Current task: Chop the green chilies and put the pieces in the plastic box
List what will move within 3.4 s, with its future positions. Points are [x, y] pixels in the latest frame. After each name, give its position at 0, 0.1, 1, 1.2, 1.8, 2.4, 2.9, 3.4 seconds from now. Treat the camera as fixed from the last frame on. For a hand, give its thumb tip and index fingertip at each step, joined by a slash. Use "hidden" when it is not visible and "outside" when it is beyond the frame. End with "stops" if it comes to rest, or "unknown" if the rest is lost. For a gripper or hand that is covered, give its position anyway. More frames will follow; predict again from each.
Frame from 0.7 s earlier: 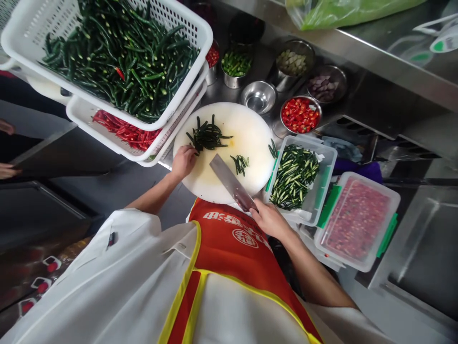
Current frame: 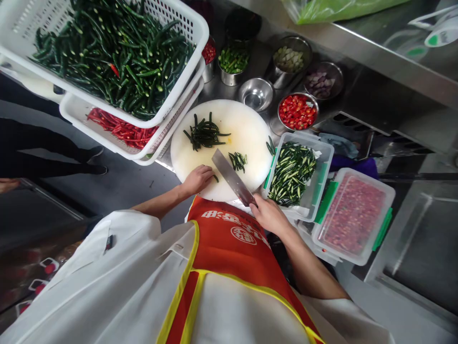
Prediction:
steel cleaver: [232, 176] [230, 179] [221, 182] [235, 174] [232, 176] [224, 169] [227, 180] [236, 177]
green chili: [215, 177] [216, 177] [223, 170] hidden hidden hidden hidden hidden
green chili: hidden hidden hidden [200, 152] [219, 174] [217, 173] hidden hidden
green chili: hidden hidden hidden hidden hidden hidden [194, 142] [217, 174]
left hand: [213, 178]/[216, 176] [213, 177]/[216, 177] [189, 144]/[195, 140] [198, 154]/[202, 152] [215, 173]/[218, 173] [216, 174]/[219, 175] [195, 146]/[200, 145] [216, 176]/[219, 175]
right hand: [252, 204]/[250, 205] [251, 205]/[250, 206] [243, 205]/[242, 207] [251, 201]/[250, 200] [253, 203]/[252, 203] [243, 196]/[243, 197] [249, 205]/[248, 206] [254, 204]/[253, 205]

